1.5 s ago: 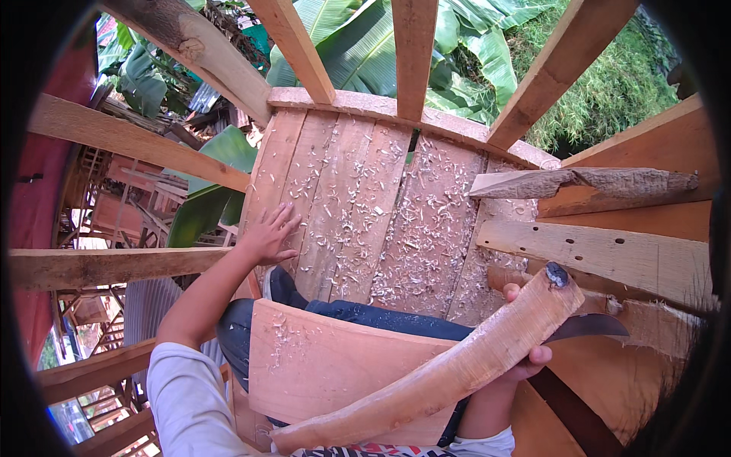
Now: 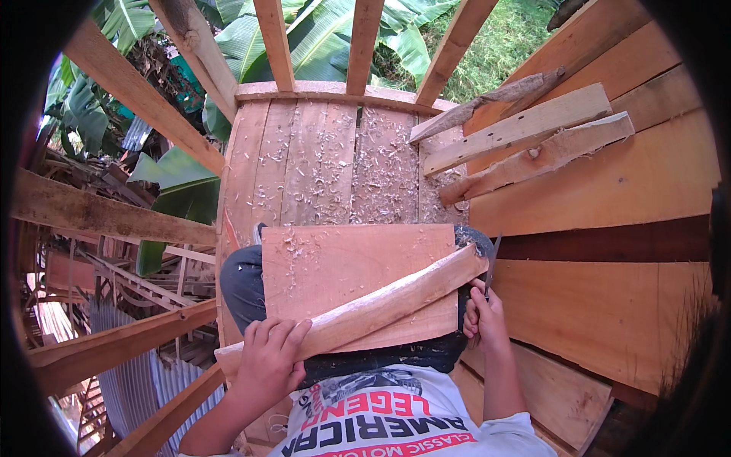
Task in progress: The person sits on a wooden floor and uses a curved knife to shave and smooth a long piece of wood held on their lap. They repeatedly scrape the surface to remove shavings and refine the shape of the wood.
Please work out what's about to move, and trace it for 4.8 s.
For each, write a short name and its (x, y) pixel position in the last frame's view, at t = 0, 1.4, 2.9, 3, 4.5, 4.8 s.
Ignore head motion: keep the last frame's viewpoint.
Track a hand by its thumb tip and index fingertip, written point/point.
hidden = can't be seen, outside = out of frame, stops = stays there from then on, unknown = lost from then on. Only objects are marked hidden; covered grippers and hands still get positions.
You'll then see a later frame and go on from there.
long shaved piece of wood: (360, 316) (439, 254) stops
curved knife with wooden handle: (490, 274) (367, 261) hidden hidden hidden hidden
left hand: (298, 364)/(307, 323) (353, 339)/(340, 307) (240, 380)/(234, 376) (194, 365)/(188, 361) (319, 143)/(306, 120) (336, 139)/(332, 115)
right hand: (474, 289)/(472, 291) (387, 308)/(396, 261) (393, 187)/(395, 176) (399, 181)/(403, 172) (367, 130)/(384, 110) (351, 144)/(363, 117)

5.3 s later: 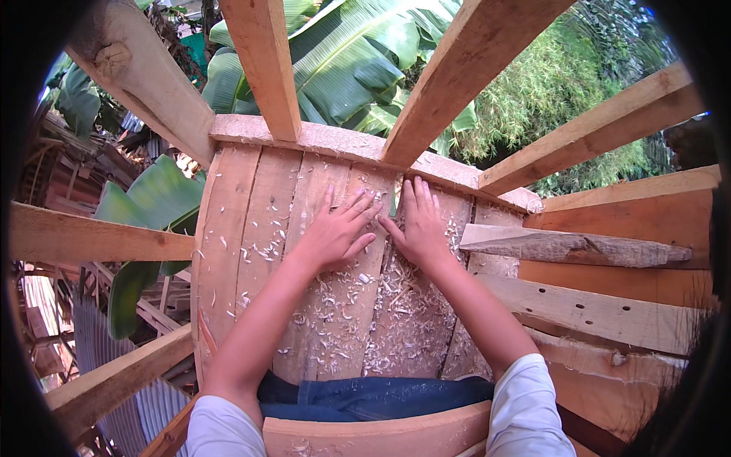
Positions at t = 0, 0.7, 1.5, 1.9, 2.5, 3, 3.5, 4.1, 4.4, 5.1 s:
left hand: (369, 233)/(373, 200) (342, 210)/(346, 183) (315, 201)/(302, 201) (368, 216)/(368, 209) (364, 231)/(364, 224) (348, 214)/(352, 203) (359, 216)/(368, 194) (328, 204)/(331, 185) (354, 211)/(349, 190) (330, 184)/(321, 157)
right hand: (381, 222)/(407, 183) (388, 238)/(396, 197) (396, 257)/(426, 218) (376, 277)/(389, 236) (376, 248)/(395, 209) (392, 228)/(403, 197) (389, 247)/(403, 205) (378, 240)/(377, 212) (383, 229)/(402, 186) (372, 236)/(385, 194)

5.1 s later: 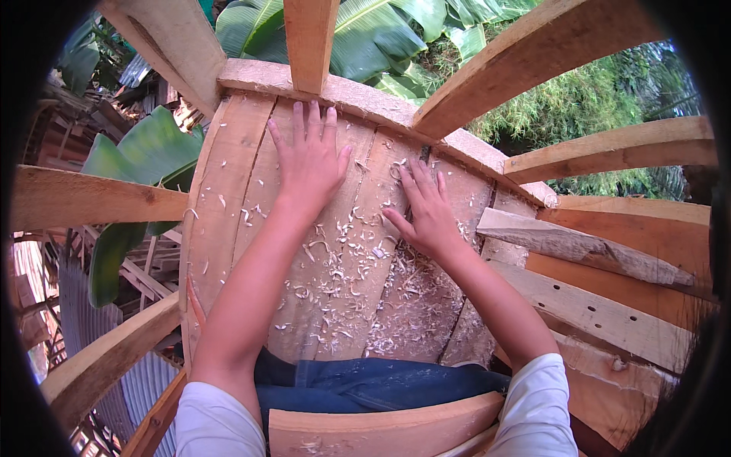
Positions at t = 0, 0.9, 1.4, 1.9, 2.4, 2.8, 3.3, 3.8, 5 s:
wood shavings: (363, 257) (370, 261) (370, 262) (369, 263) (367, 264) (353, 269) (364, 274) (368, 270) (368, 270)
left hand: (350, 146)/(343, 115) (378, 191)/(382, 180) (381, 193)/(389, 174) (385, 181)/(388, 155) (366, 163)/(369, 135) (296, 205)/(269, 179) (349, 243)/(342, 205) (343, 253)/(345, 213) (348, 238)/(353, 223)
right hand: (389, 208)/(408, 165) (401, 209)/(410, 163) (394, 213)/(415, 168) (405, 197)/(421, 155) (405, 213)/(416, 167) (382, 263)/(375, 214) (379, 265)/(381, 210) (380, 251)/(390, 200) (395, 228)/(403, 180)

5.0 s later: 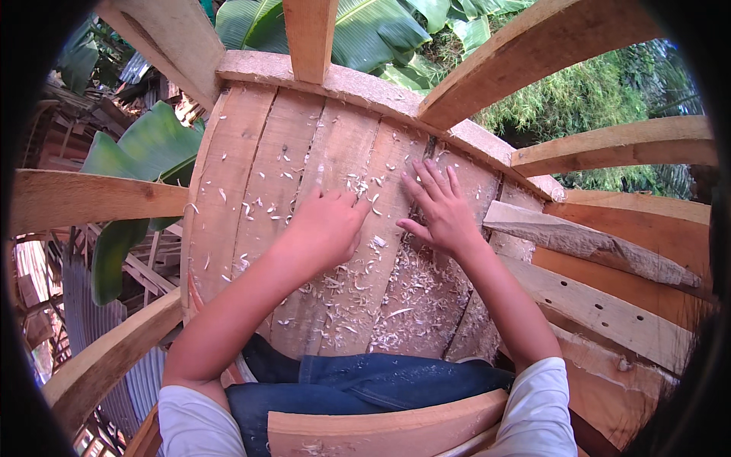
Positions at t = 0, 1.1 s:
left hand: (350, 231)/(355, 215) (382, 229)/(390, 207)
right hand: (398, 220)/(406, 170) (402, 205)/(405, 171)

